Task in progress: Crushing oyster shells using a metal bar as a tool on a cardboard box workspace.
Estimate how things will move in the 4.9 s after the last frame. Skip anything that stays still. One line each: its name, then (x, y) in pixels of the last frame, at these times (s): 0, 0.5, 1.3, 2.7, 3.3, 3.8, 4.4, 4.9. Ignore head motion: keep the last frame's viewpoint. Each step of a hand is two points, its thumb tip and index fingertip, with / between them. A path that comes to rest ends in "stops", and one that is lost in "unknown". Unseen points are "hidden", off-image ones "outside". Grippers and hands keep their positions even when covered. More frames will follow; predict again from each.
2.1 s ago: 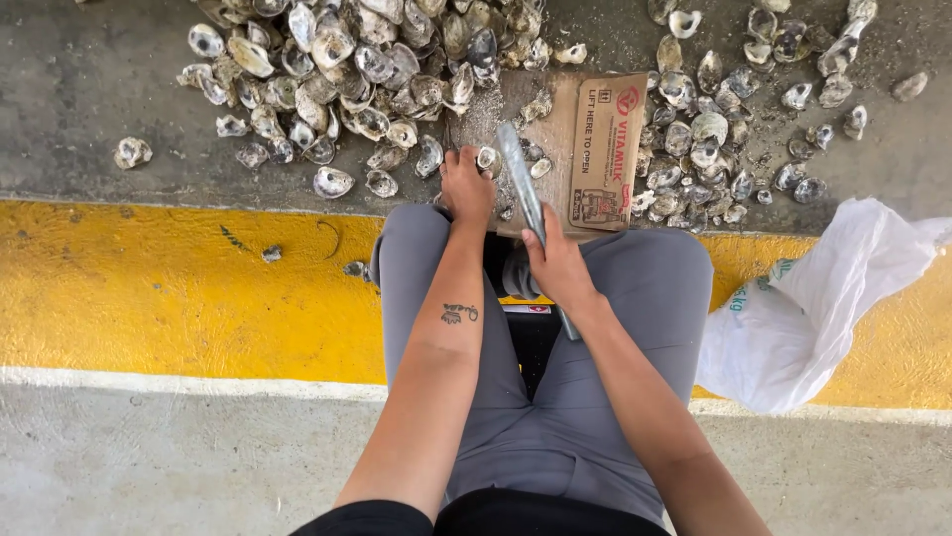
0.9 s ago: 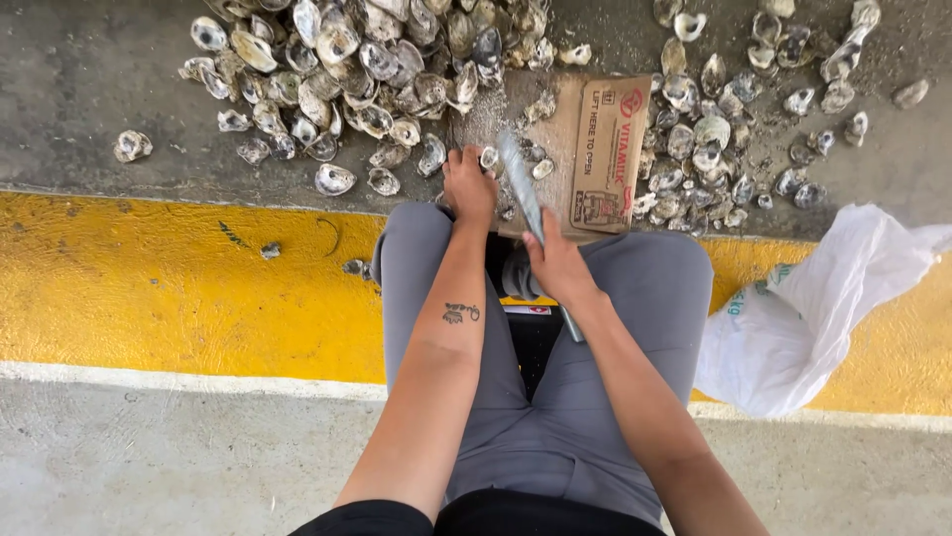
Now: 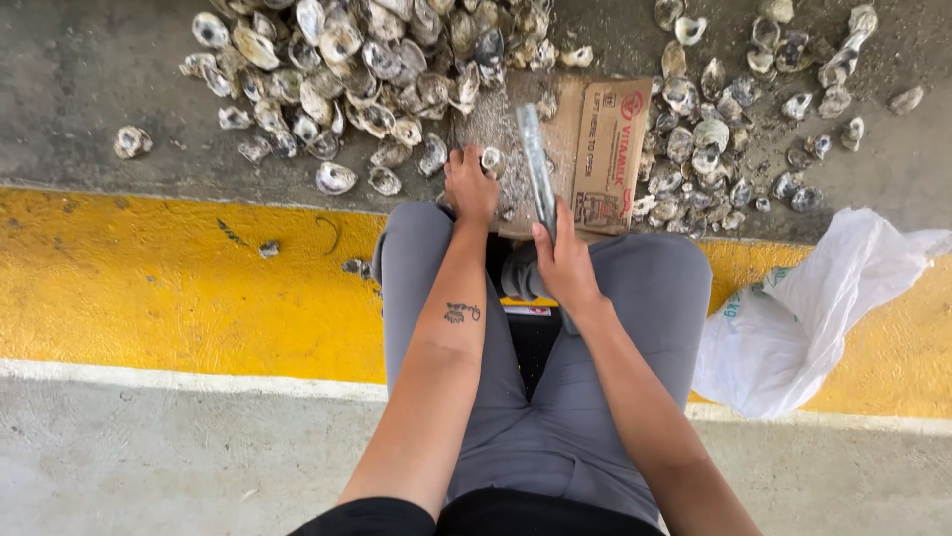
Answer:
metal bar: (547, 217) (543, 239) (545, 223) (559, 237) (701, 235) (714, 317) (740, 206) (715, 86)
left hand: (489, 177)/(480, 156) (490, 179)/(480, 154) (490, 178)/(480, 157) (498, 175)/(479, 159) (435, 93)/(402, 63) (467, 165)/(458, 144) (480, 172)/(472, 152) (493, 181)/(488, 158)
right hand: (536, 231)/(554, 201) (534, 238)/(551, 211) (535, 234)/(553, 207) (547, 235)/(562, 209) (688, 241)/(686, 240) (713, 307)/(714, 304) (716, 196)/(734, 205) (692, 134)/(714, 121)

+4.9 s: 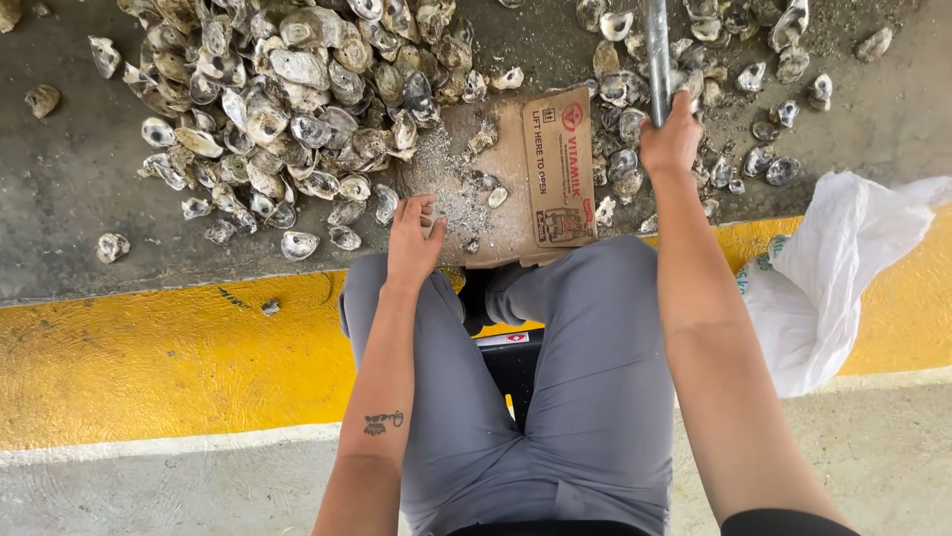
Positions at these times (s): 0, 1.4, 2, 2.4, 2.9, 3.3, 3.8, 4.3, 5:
metal bar: (659, 74) (575, 203) (510, 269) (500, 268) (491, 269) stops
round white oyster shell: hidden (473, 190) (439, 202) stops
left hand: (441, 223)/(431, 201) (475, 206)/(464, 173) (443, 218)/(424, 189) stops
right hand: (646, 129)/(666, 110) (535, 216)/(560, 206) (492, 276)/(507, 243) (487, 277)/(501, 245) (482, 280)/(493, 246) (482, 283)/(495, 246) (481, 287)/(492, 248) (478, 283)/(491, 243) (477, 283)/(490, 240)

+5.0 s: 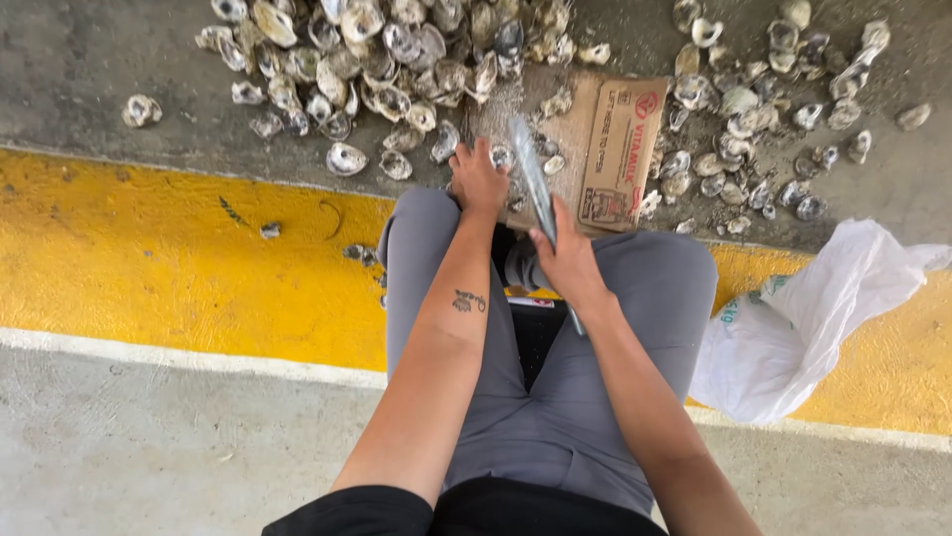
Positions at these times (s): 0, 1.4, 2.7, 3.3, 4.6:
metal bar: (547, 226) (571, 228) (760, 114) (763, 118) (552, 231)
dark gray oyster shell: hidden hidden (727, 145) (706, 135) (507, 155)
left hand: (504, 171)/(486, 143) (502, 174)/(489, 147) (509, 167)/(498, 123) (560, 181)/(557, 164) (504, 163)/(490, 158)
right hand: (534, 233)/(556, 194) (555, 233)/(579, 203) (742, 129)/(770, 104) (729, 120)/(756, 105) (541, 223)/(555, 217)

